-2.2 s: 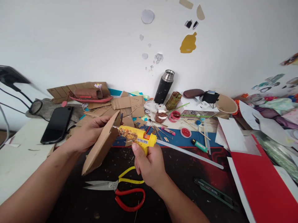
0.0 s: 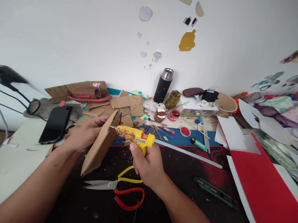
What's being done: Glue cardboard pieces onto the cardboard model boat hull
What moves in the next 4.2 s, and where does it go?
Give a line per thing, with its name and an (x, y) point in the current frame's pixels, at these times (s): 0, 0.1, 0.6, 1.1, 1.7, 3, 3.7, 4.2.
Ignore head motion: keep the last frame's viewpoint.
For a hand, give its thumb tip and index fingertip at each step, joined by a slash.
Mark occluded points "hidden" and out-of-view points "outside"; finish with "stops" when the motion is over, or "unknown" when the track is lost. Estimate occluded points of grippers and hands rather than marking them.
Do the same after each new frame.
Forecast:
right hand: (130, 143)/(133, 162) (130, 143)/(132, 162) (128, 145)/(136, 162) (129, 144)/(137, 162) (129, 144)/(134, 162) (131, 143)/(137, 156) (132, 141)/(133, 154) (132, 142)/(137, 157)

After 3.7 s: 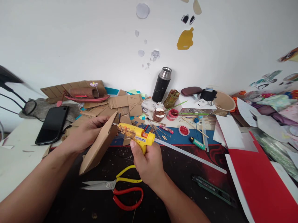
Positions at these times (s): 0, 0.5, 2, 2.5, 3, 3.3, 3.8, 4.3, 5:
yellow hot glue gun: (138, 134) (136, 135) (138, 134) (136, 135) (134, 137) stops
left hand: (116, 133)/(118, 125) (117, 131)/(117, 125) (116, 133)/(118, 125) (117, 132)/(116, 125) (116, 131)/(115, 125) (116, 130)/(115, 123) (115, 130)/(116, 120) (114, 125)/(117, 117) (112, 126)/(116, 119)
right hand: (130, 141)/(131, 154) (130, 142)/(135, 157) (130, 140)/(129, 155) (129, 142)/(133, 158) (127, 145)/(132, 156) (127, 146)/(134, 158) (126, 147)/(136, 159) (126, 147)/(131, 157) (126, 147)/(133, 159)

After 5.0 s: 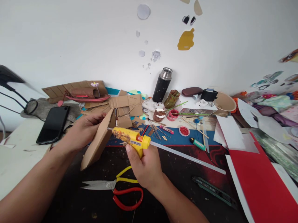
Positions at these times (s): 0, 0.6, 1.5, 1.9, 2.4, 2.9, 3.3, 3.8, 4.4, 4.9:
yellow hot glue gun: (133, 138) (133, 138) (134, 137) (135, 136) (134, 137) (137, 135) stops
right hand: (127, 147)/(134, 159) (128, 146)/(132, 158) (128, 145)/(131, 156) (129, 144)/(137, 159) (128, 144)/(132, 156) (129, 142)/(132, 156) stops

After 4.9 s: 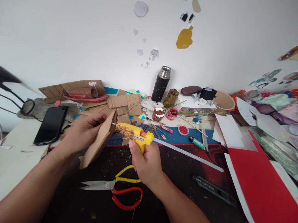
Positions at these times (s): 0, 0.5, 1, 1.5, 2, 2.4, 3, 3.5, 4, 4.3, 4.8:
brown cardboard boat hull: (99, 140) (99, 140) (99, 140) (98, 140) (99, 140) (99, 139) (98, 139) (96, 143) (107, 170) (106, 176) (97, 205)
yellow hot glue gun: (136, 134) (136, 134) (135, 134) (135, 135) (135, 134) (135, 134) (141, 132) (145, 127) (149, 124) stops
left hand: (111, 125)/(114, 124) (112, 125)/(114, 124) (112, 125)/(114, 123) (111, 125)/(115, 121) (112, 125)/(115, 123) (109, 123)/(114, 122) (110, 123)/(113, 121) (113, 131)/(113, 126) (124, 147)/(128, 150) (125, 152)/(131, 152) (128, 179)/(130, 187)
right hand: (129, 140)/(128, 155) (128, 140)/(127, 155) (128, 141)/(126, 154) (128, 141)/(129, 157) (128, 140)/(128, 155) (128, 140)/(130, 157) (134, 138)/(134, 158) (149, 128)/(134, 142) (154, 123)/(142, 139) (152, 123)/(143, 146) (153, 122)/(139, 129)

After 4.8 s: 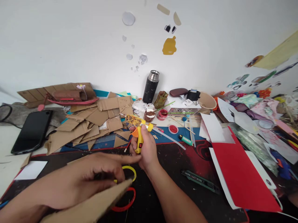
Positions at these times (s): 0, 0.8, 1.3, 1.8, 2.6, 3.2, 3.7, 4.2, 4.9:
brown cardboard boat hull: (88, 206) (90, 146) (92, 145) (93, 144) (91, 142) stops
yellow hot glue gun: (139, 125) (130, 132) stops
left hand: (120, 177)/(122, 185) (104, 130)/(104, 123) (103, 130)/(105, 124) (104, 129)/(104, 125) (100, 125)/(104, 126) (97, 125)/(100, 125) stops
right hand: (143, 122)/(130, 130) (126, 135)/(122, 152) (124, 138)/(122, 156) (124, 138)/(123, 157) (124, 138)/(128, 162) stops

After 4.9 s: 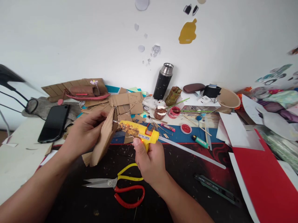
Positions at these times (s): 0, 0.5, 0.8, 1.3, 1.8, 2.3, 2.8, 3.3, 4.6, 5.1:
brown cardboard boat hull: (103, 138) (103, 137) (103, 137) (105, 139) (104, 138) (103, 137) (102, 136) (102, 135) (114, 156) (124, 156)
yellow hot glue gun: (140, 132) (140, 133) (140, 133) (142, 132) (140, 132) (139, 133) (136, 134) (135, 135) (145, 128) (140, 130)
left hand: (108, 122)/(113, 123) (108, 123)/(112, 122) (108, 123)/(113, 123) (112, 125)/(115, 122) (112, 124)/(115, 123) (111, 123)/(112, 122) (112, 122)/(113, 117) (112, 121)/(112, 112) (121, 123)/(118, 126) (124, 125)/(119, 125)
right hand: (134, 138)/(140, 161) (134, 139)/(140, 161) (134, 139)/(140, 162) (136, 137)/(136, 156) (134, 138)/(133, 153) (133, 139)/(133, 158) (131, 141)/(138, 163) (129, 143)/(137, 161) (137, 133)/(134, 136) (117, 146)/(127, 139)

